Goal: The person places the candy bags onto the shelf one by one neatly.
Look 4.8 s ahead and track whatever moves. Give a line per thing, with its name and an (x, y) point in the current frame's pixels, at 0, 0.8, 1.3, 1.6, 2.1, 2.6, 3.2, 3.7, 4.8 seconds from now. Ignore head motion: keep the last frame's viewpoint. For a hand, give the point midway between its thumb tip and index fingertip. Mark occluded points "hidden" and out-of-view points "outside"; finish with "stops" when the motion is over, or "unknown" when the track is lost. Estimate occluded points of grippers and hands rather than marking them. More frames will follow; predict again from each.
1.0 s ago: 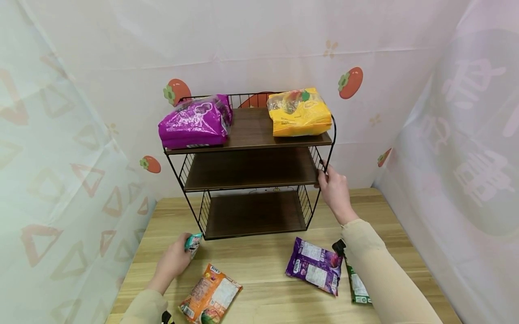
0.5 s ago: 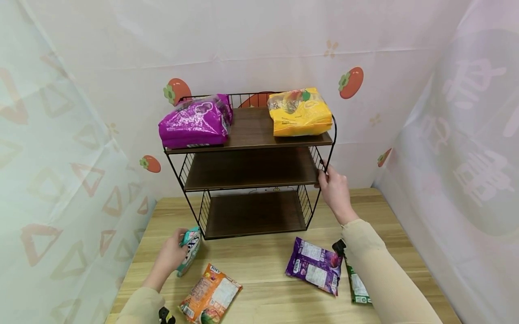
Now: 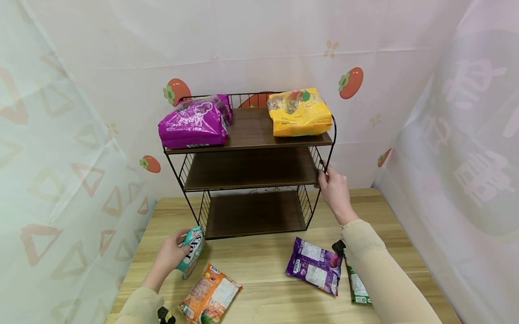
teal Fox's mint candy bag: (191, 250) (189, 252) (185, 252) (183, 252) (179, 252) (178, 251) (180, 249) (182, 249) (184, 243)
left hand: (185, 239) (179, 244) (172, 247) (170, 252) (169, 268) (165, 265) (159, 257) (162, 247) (164, 237)

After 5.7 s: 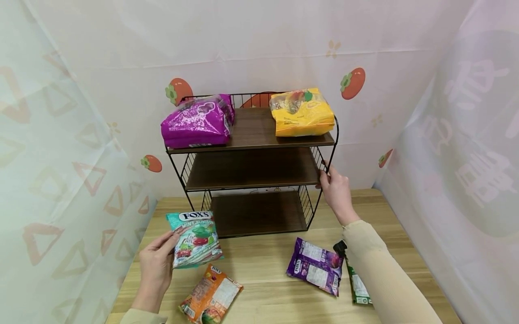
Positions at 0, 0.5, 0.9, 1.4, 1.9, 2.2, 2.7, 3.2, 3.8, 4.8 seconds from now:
teal Fox's mint candy bag: (195, 238) (199, 233) (201, 226) (200, 220) (201, 213) (201, 207) (203, 202) (206, 198) (209, 189) (210, 187)
left hand: (172, 233) (175, 227) (176, 221) (175, 215) (174, 208) (176, 203) (178, 197) (181, 193) (185, 186) (185, 184)

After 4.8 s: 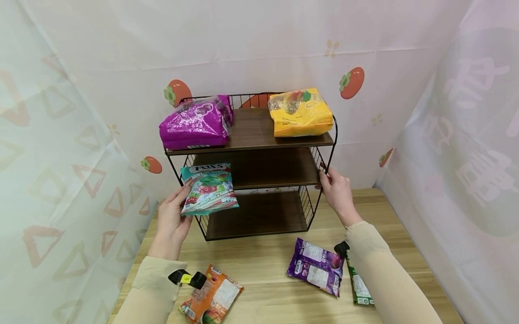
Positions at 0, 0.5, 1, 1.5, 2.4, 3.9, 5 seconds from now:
left hand: (184, 185) (188, 189) (189, 191) (192, 189) (189, 194) (201, 200) (206, 197)

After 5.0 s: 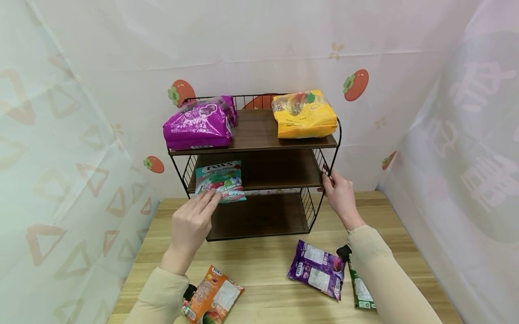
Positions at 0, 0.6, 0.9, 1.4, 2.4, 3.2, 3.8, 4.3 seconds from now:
teal Fox's mint candy bag: (220, 182) (215, 177) (215, 177) (215, 175) (217, 171) (215, 169) stops
left hand: (209, 197) (206, 192) (204, 189) (205, 188) (203, 183) (201, 182) (204, 184) (190, 188)

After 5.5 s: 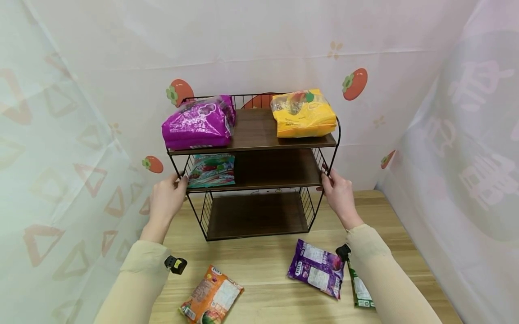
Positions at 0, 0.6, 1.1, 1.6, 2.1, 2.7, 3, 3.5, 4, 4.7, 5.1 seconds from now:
right hand: (319, 172) (319, 171) (320, 172) (319, 174) (319, 177) (327, 188) (325, 204) (321, 232) (312, 259) (308, 273) (308, 277)

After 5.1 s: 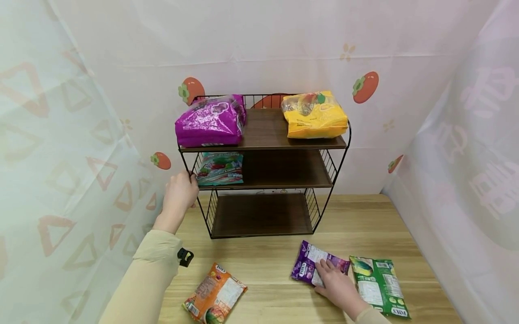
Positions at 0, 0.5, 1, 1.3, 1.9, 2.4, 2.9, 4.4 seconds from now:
right hand: (312, 279) (312, 278) (312, 274) (309, 275) (307, 274) (303, 271) (309, 262) (322, 265)

